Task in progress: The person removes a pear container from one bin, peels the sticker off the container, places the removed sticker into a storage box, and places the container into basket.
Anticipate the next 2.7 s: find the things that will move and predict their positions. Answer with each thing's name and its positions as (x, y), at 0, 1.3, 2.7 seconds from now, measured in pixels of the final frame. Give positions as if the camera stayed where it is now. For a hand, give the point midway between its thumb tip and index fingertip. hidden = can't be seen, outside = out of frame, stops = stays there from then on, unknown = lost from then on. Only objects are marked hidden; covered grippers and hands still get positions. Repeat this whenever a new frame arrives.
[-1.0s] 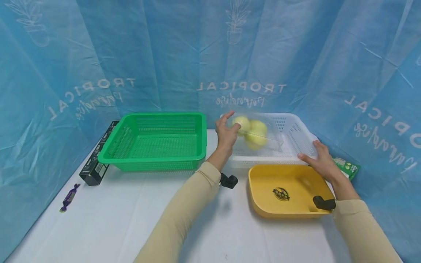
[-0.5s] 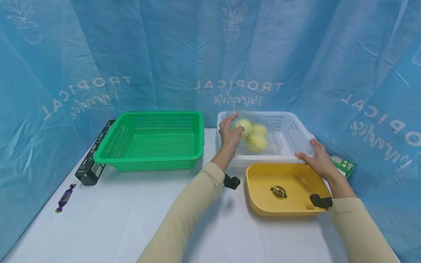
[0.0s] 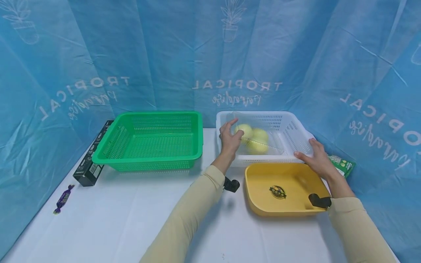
left hand: (235, 125) (236, 134) (234, 135)

